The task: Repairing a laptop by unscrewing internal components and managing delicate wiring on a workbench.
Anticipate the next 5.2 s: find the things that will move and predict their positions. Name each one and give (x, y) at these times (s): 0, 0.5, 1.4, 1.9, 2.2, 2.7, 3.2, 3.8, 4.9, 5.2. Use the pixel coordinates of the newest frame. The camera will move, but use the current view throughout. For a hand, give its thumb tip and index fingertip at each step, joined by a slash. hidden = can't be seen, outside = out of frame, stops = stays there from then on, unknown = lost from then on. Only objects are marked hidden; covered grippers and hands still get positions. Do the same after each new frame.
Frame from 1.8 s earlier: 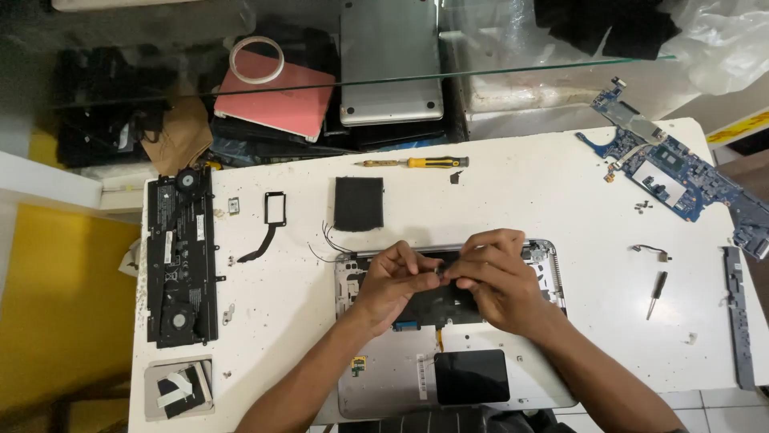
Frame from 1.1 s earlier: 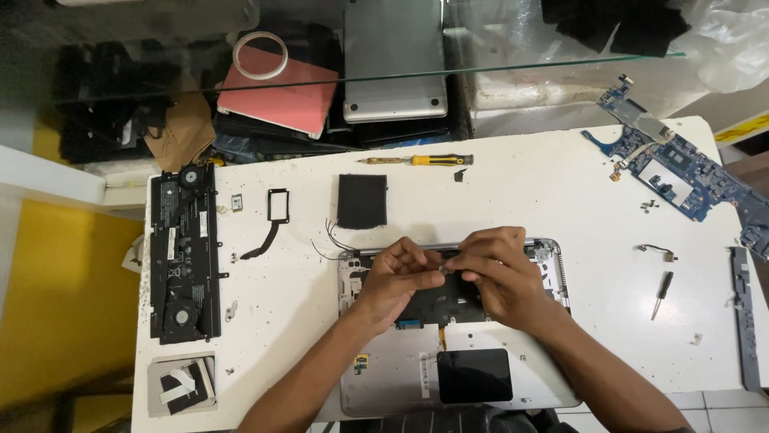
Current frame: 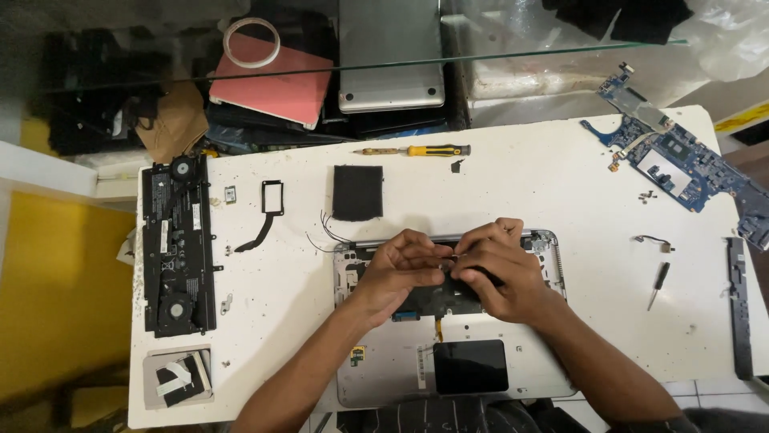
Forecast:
small metal laptop component: (446, 265) (438, 263) (437, 262) (437, 263) (437, 261) (436, 260) (422, 252) (432, 262) (431, 255) (440, 256)
dark-handled precision screwdriver: hidden hidden hidden hidden hidden hidden (467, 258) (467, 263) (480, 269) (483, 271)
left hand: (442, 279)/(431, 247) (436, 276)/(424, 244) (432, 274)/(422, 243) (432, 274)/(419, 247) (431, 273)/(419, 245) (429, 271)/(416, 246) (416, 253)/(411, 240) (426, 259)/(425, 242) (431, 254)/(421, 246) (438, 262)/(425, 245)
right hand: (459, 273)/(454, 277) (457, 274)/(446, 265) (461, 275)/(446, 270) (458, 279)/(449, 271) (456, 280)/(447, 272) (453, 272)/(441, 261) (462, 267)/(454, 253) (449, 275)/(444, 264) (440, 273)/(438, 263) (452, 261)/(450, 257)

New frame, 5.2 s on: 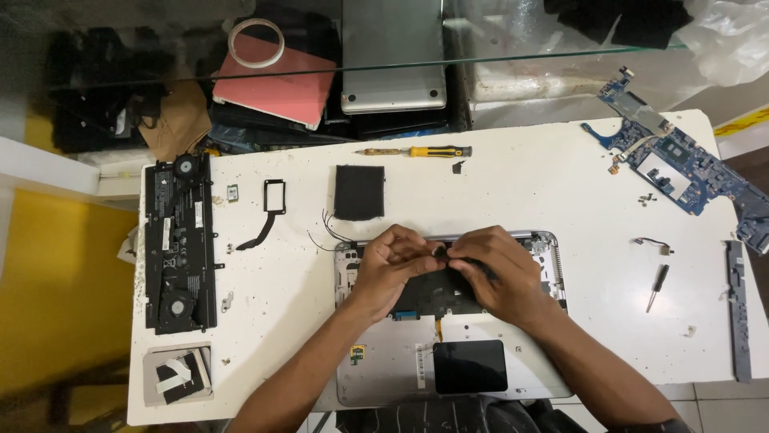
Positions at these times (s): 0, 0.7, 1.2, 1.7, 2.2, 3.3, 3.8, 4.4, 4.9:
dark-handled precision screwdriver: (483, 268) (483, 265) (484, 261) stops

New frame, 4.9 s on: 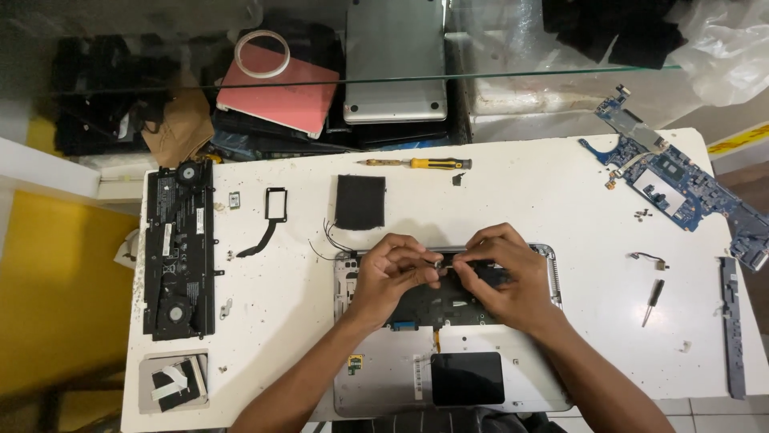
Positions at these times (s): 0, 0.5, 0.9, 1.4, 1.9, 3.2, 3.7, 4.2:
left hand: (439, 272)/(424, 251) (437, 271)/(420, 233) (437, 271)/(419, 232) (435, 269)/(419, 232) (438, 269)/(419, 235) (440, 273)/(425, 249) (440, 272)/(423, 252) (439, 273)/(422, 255)
right hand: (454, 261)/(456, 260) (455, 268)/(455, 264) (453, 270)/(454, 262) (449, 272)/(449, 265) (452, 269)/(453, 261) (449, 277)/(449, 269) (455, 270)/(455, 262) (455, 264)/(455, 256)

